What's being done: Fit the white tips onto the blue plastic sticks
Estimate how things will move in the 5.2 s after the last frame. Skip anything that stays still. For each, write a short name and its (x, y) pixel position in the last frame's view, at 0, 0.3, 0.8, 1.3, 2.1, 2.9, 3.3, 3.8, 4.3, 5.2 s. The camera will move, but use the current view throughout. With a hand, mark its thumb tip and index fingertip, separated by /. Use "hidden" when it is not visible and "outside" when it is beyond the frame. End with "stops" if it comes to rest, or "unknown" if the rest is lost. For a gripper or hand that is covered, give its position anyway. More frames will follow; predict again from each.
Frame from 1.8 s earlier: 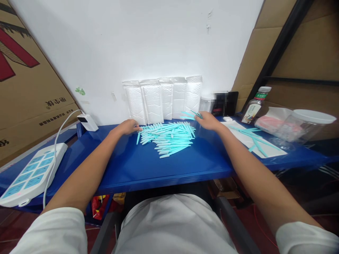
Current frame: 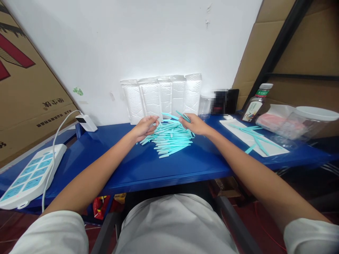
small bunch of blue plastic sticks: (181, 118) (181, 117) (181, 117) (182, 116) (183, 115) (183, 117) (182, 118) (190, 111) (185, 117) (185, 121)
left hand: (160, 117)/(159, 120) (162, 118)/(160, 126) (162, 118)/(160, 124) (164, 121)/(163, 126) (162, 121)/(163, 124) (158, 124)/(162, 121) (161, 128)/(163, 123) (163, 126)/(164, 123) (153, 120)/(154, 123) (157, 118)/(156, 121)
right hand: (178, 119)/(185, 125) (179, 118)/(185, 126) (179, 119)/(184, 125) (179, 118)/(185, 125) (180, 117)/(186, 124) (178, 120)/(185, 126) (176, 123)/(180, 127) (186, 114)/(187, 116) (181, 119)/(184, 124) (178, 123)/(181, 129)

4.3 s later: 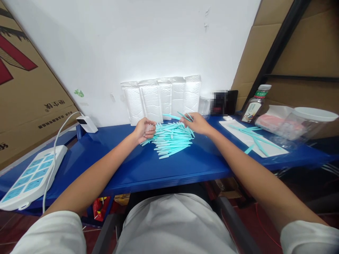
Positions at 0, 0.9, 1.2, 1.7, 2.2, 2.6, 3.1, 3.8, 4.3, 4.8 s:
small bunch of blue plastic sticks: (184, 118) (185, 122) (186, 120) (190, 114) (191, 114) (188, 116) (185, 120) (186, 118) (187, 120) (186, 121)
handful of white tips: (149, 128) (153, 126) (153, 126) (153, 127) (155, 127) (159, 128) (158, 128) stops
left hand: (153, 121)/(154, 124) (157, 119)/(156, 122) (157, 116)/(154, 124) (158, 118)/(154, 123) (160, 118)/(161, 120) (164, 120)/(163, 130) (155, 118)/(156, 124) (163, 123)/(163, 124) (161, 118)/(159, 122) (162, 118)/(159, 123)
right hand: (180, 120)/(184, 125) (178, 124)/(181, 130) (178, 123)/(177, 125) (181, 118)/(181, 116) (180, 119)/(181, 116) (177, 122)/(177, 119) (178, 121)/(179, 125) (178, 121)/(181, 121) (175, 127)/(178, 128) (174, 128)/(178, 128)

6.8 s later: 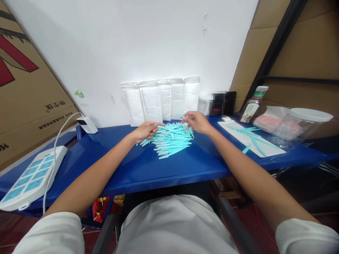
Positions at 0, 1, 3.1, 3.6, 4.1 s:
small bunch of blue plastic sticks: (185, 120) (182, 126) hidden hidden hidden
left hand: (161, 124)/(163, 128) (168, 131)/(165, 137) (163, 131)/(165, 128) stops
right hand: (182, 118)/(182, 119) (175, 132)/(176, 130) (249, 133)/(247, 127) unknown

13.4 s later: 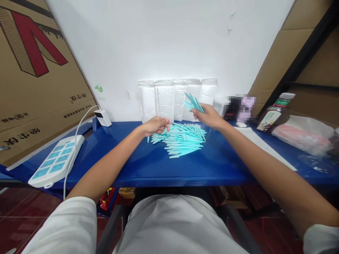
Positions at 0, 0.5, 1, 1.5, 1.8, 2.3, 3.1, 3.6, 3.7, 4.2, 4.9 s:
large bunch of blue plastic sticks: (194, 104) (195, 111) (194, 114) (192, 116) (191, 117) (192, 115) (188, 120) (194, 112) (193, 113) (190, 116) (189, 114)
left hand: (172, 120)/(170, 126) (169, 123)/(170, 123) (172, 122)/(169, 126) (171, 121)/(169, 123) (172, 121)/(171, 125) (172, 122)/(171, 126) (173, 124)/(170, 131) (166, 122)/(169, 121) (166, 123)/(169, 119) (173, 120)/(171, 125) (170, 119)/(166, 123)
right hand: (191, 110)/(195, 117) (191, 116)/(195, 123) (188, 120)/(194, 126) (187, 119)/(193, 125) (186, 121)/(192, 127) (186, 122)/(192, 126) (181, 123)/(187, 129) (191, 115)/(190, 121) (190, 115)/(189, 121) (186, 119)/(184, 125) (185, 119)/(189, 127)

